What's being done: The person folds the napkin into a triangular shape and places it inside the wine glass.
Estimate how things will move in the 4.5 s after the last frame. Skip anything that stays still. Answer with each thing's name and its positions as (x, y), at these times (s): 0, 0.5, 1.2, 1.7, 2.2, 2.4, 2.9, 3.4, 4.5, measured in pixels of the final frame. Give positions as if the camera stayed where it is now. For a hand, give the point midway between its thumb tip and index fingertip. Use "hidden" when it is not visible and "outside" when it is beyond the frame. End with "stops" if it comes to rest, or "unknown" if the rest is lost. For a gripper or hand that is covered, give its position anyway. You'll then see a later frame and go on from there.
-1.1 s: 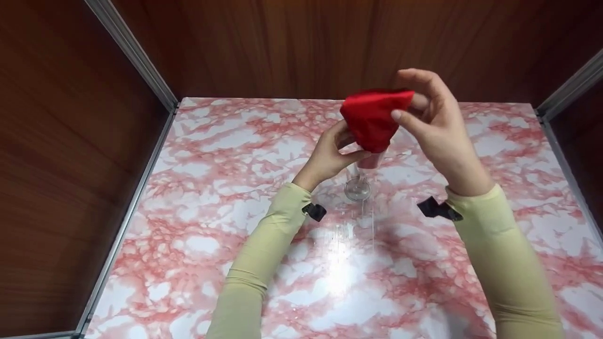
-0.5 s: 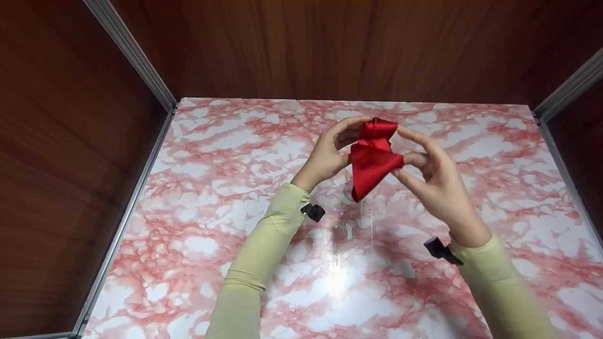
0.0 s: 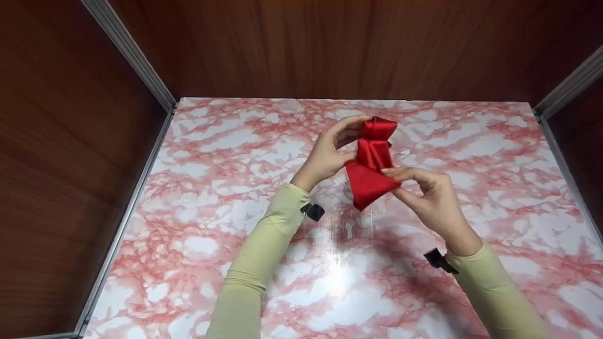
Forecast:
red satin napkin: (373, 160) (375, 169) (377, 167) (374, 164) (373, 164) (373, 164) (371, 161) (372, 164) (360, 149)
left hand: (373, 131) (372, 132) (372, 113) (372, 111) (364, 117) (363, 118) (363, 120) (354, 127) (350, 161)
right hand: (393, 182) (392, 189) (394, 173) (390, 163) (390, 169) (390, 170) (386, 170) (395, 160) (375, 139)

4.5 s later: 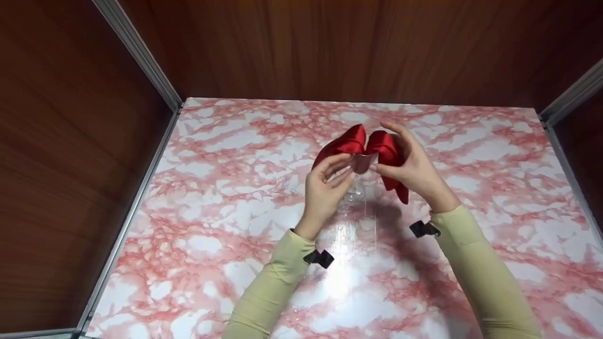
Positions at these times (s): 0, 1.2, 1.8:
left hand: (355, 163) (360, 136) (365, 136)

